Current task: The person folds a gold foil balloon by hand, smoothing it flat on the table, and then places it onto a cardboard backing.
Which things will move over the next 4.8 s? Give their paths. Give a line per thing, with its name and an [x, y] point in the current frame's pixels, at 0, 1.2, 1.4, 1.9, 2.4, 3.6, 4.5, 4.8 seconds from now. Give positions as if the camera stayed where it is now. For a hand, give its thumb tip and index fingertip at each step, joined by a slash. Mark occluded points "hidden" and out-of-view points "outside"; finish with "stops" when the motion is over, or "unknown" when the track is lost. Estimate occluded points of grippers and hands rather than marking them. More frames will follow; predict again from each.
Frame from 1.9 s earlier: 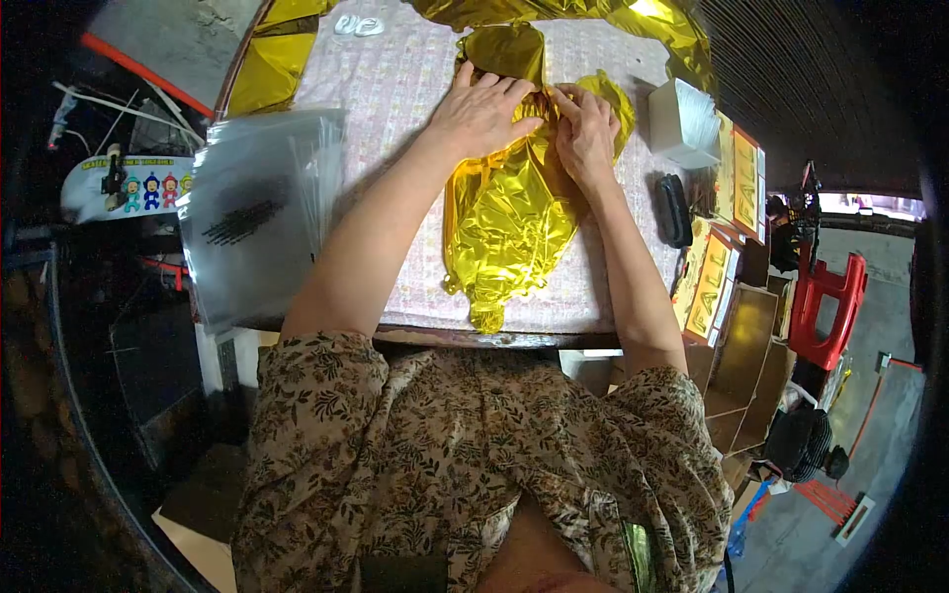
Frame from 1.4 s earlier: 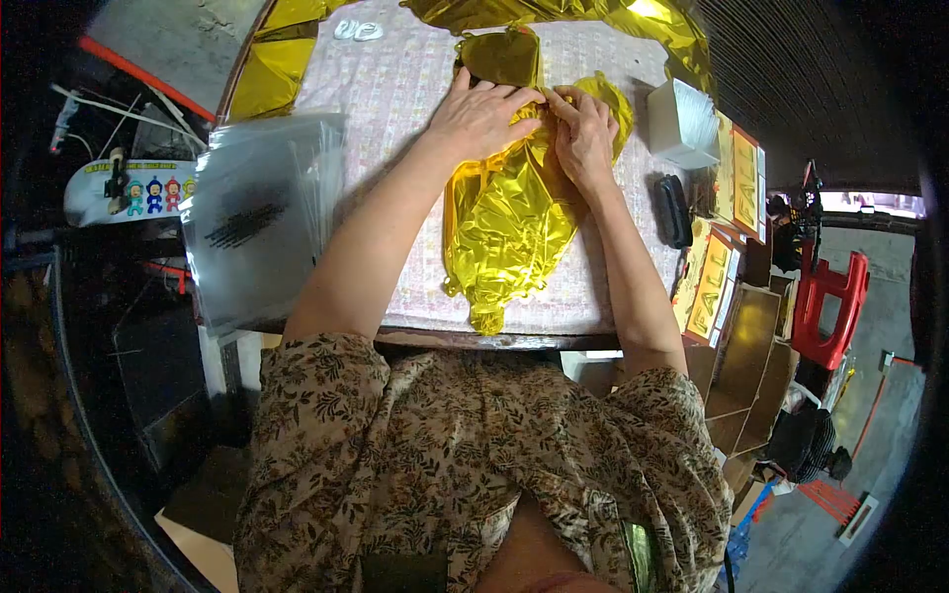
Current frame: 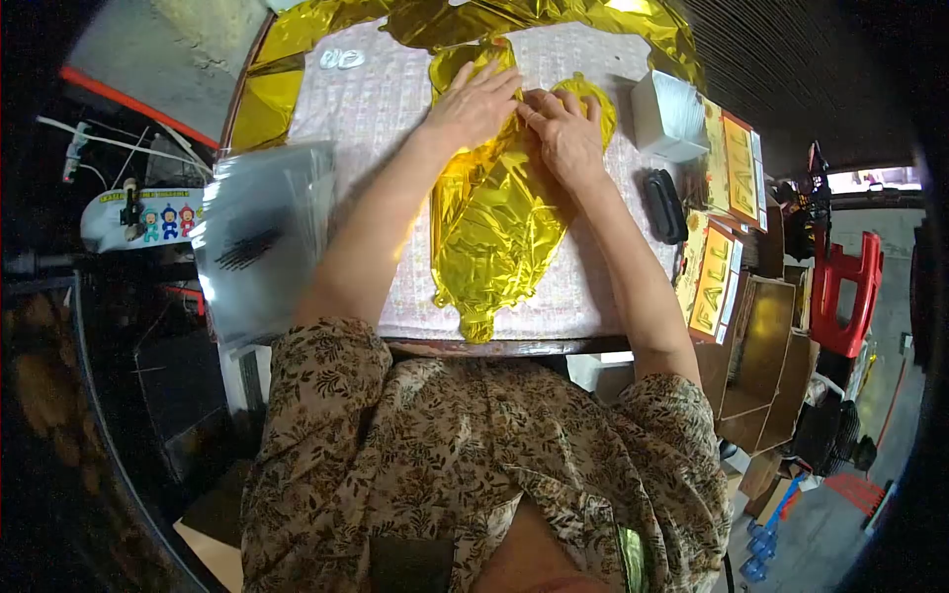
gold foil balloon: [501, 196] [510, 201] [510, 198] [487, 200] [487, 197] [479, 191] stops
right hand: [538, 127]/[522, 105] [576, 172]/[593, 168] [579, 143]/[612, 153] [528, 125]/[532, 90] [503, 152]/[523, 117] unknown

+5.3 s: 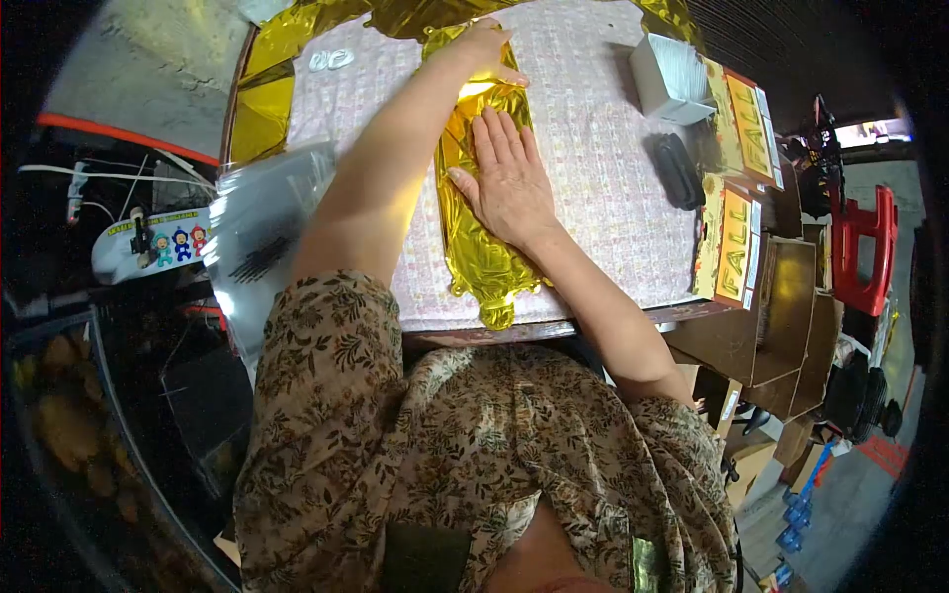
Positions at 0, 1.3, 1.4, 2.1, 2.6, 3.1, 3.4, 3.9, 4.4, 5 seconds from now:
left hand: [523, 87]/[504, 33] [433, 49]/[432, 49] [436, 46]/[437, 45] [459, 34]/[454, 39] [444, 54]/[443, 42] [444, 43]/[437, 31] [446, 53]/[424, 60] [464, 68]/[444, 66] [454, 66]/[447, 64] [510, 96]/[525, 71]
right hand: [455, 171]/[482, 117] [455, 168]/[489, 112] [457, 166]/[490, 111] [478, 156]/[497, 107] [464, 165]/[474, 120] [472, 160]/[490, 110] [472, 159]/[491, 110] unknown

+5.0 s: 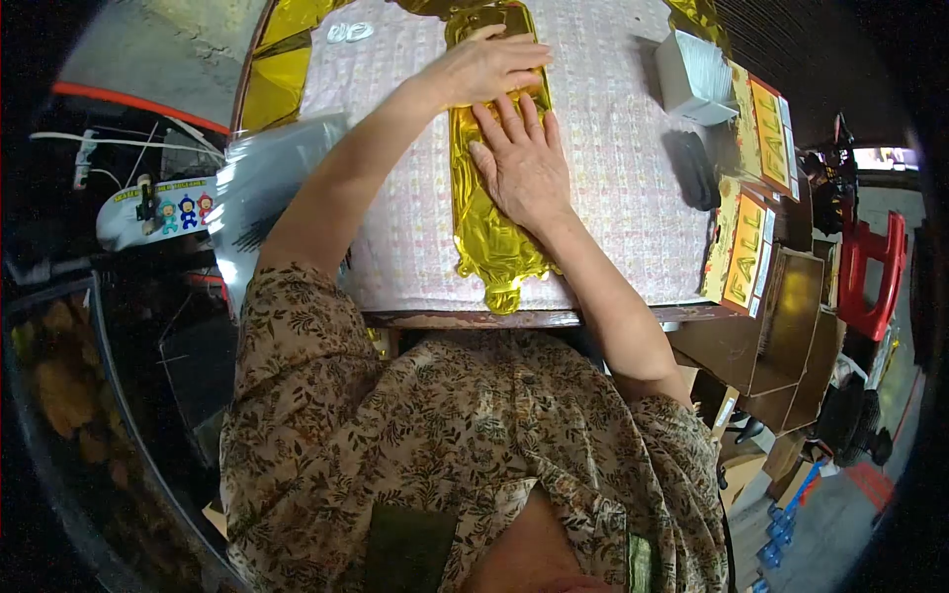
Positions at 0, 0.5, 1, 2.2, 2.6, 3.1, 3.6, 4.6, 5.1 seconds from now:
gold foil balloon: [497, 156] [498, 157] [498, 158] [503, 158] [502, 152] [503, 152] [502, 77] [485, 75] [483, 76]
left hand: [531, 80]/[548, 55] [532, 70]/[535, 33] [527, 67]/[536, 33] [521, 67]/[536, 35] [483, 79]/[521, 45] [468, 153]/[515, 129] [473, 109]/[462, 117] [476, 81]/[466, 104] [450, 130]/[446, 121]
right hand: [476, 146]/[483, 103] [474, 146]/[481, 102] [464, 163]/[465, 116] [556, 140]/[529, 128] [560, 140]/[528, 129] [560, 138]/[529, 124] [547, 126]/[546, 113] [536, 137]/[540, 131] [537, 128]/[544, 129]

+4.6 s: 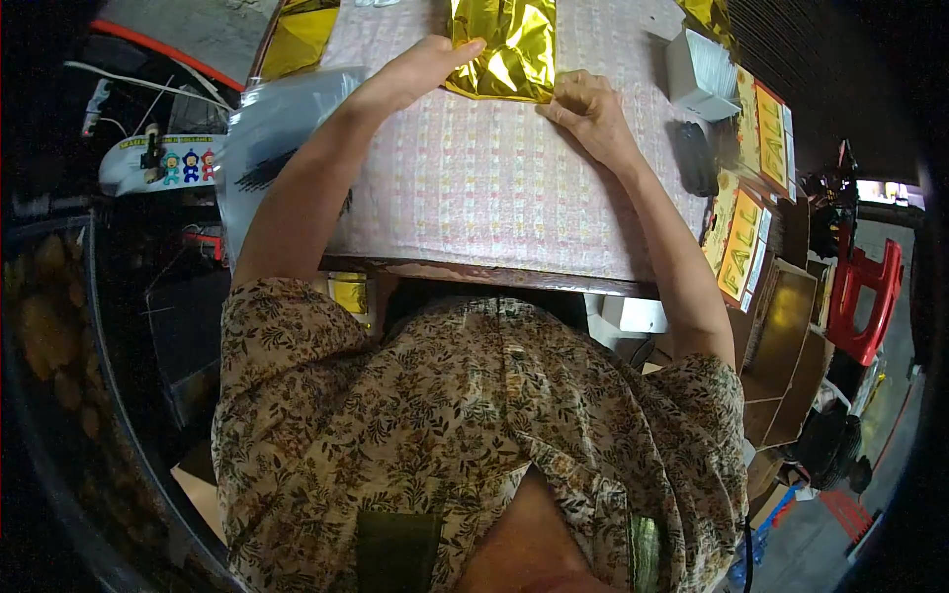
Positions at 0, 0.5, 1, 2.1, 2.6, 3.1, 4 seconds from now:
left hand: [494, 46]/[481, 70] [463, 91]/[461, 84] [458, 90]/[437, 99] [457, 95]/[438, 102] [455, 101]/[437, 107] [486, 69]/[486, 36] [517, 75]/[491, 29]
right hand: [544, 107]/[548, 103] [546, 101]/[553, 102] [544, 95]/[547, 97] [488, 59]/[519, 24] [488, 60]/[523, 29] [491, 61]/[523, 29] [498, 68]/[516, 34]

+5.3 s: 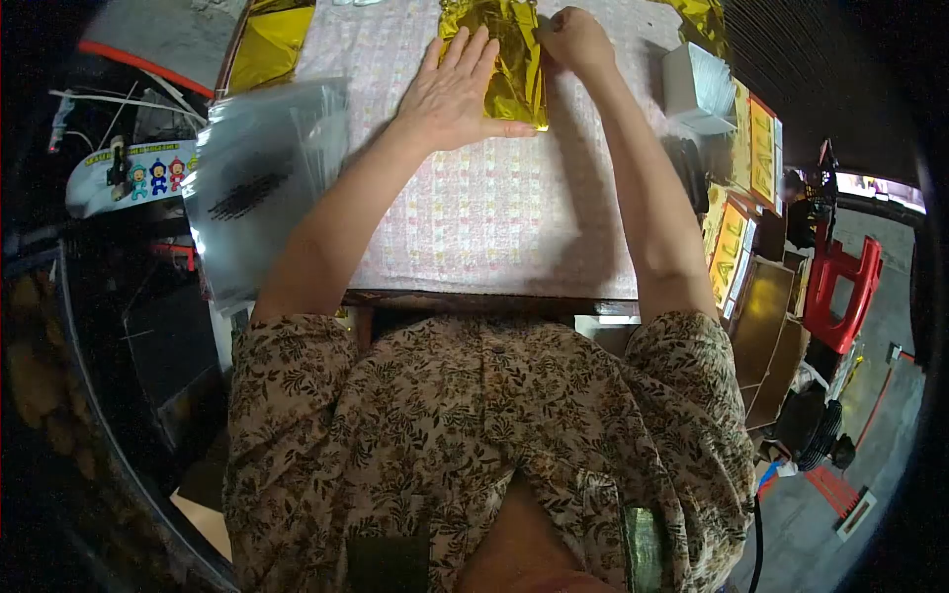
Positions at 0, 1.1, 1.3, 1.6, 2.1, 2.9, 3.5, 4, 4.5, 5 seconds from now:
gold foil balloon: [495, 68] [497, 57] [504, 23] [528, 166] [531, 182] [526, 177] [525, 179] [526, 175] stops
left hand: [525, 136]/[489, 38] [524, 139]/[488, 34] [486, 50]/outside [396, 55]/[400, 14] [551, 145]/[583, 118] [537, 142]/[561, 124] [532, 137]/[555, 120] [536, 96]/[558, 81] [538, 150]/[573, 132] [467, 172]/[511, 161]
right hand: [537, 37]/[547, 39] [523, 34]/[530, 35] [550, 16]/[549, 17] [587, 173]/[580, 158] [583, 202]/[577, 187] [585, 201]/[580, 187] [587, 195]/[573, 177] [587, 192]/[572, 180] [585, 196]/[577, 180] [588, 190]/[580, 179]

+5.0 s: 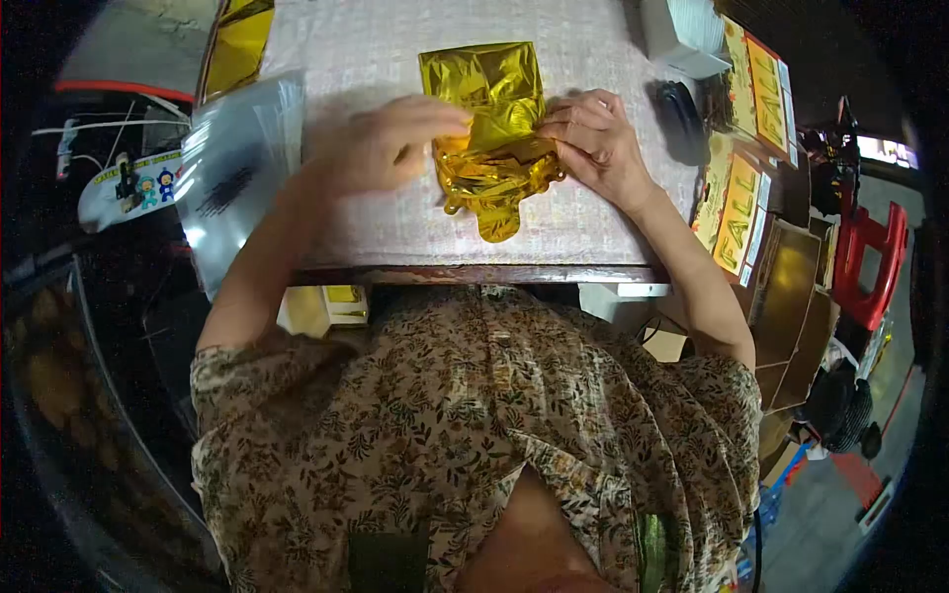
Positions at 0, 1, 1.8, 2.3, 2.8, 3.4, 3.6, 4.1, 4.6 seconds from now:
gold foil balloon: [489, 130] [482, 92] [478, 95] [477, 97] [473, 95] [478, 94] [480, 96] [488, 92] [487, 93]
left hand: [424, 140]/[467, 122] [451, 140]/[434, 139] [450, 127]/[424, 142] [449, 129]/[427, 136] [447, 139]/[423, 144] [481, 129]/[479, 77] [479, 128]/[476, 77] [472, 100]/[457, 61] [479, 90]/[462, 64]
right hand: [557, 144]/[547, 132] [542, 128]/[547, 124] [538, 120]/[546, 126] [525, 121]/[540, 78] [484, 162]/[501, 88] [485, 161]/[502, 89] unknown

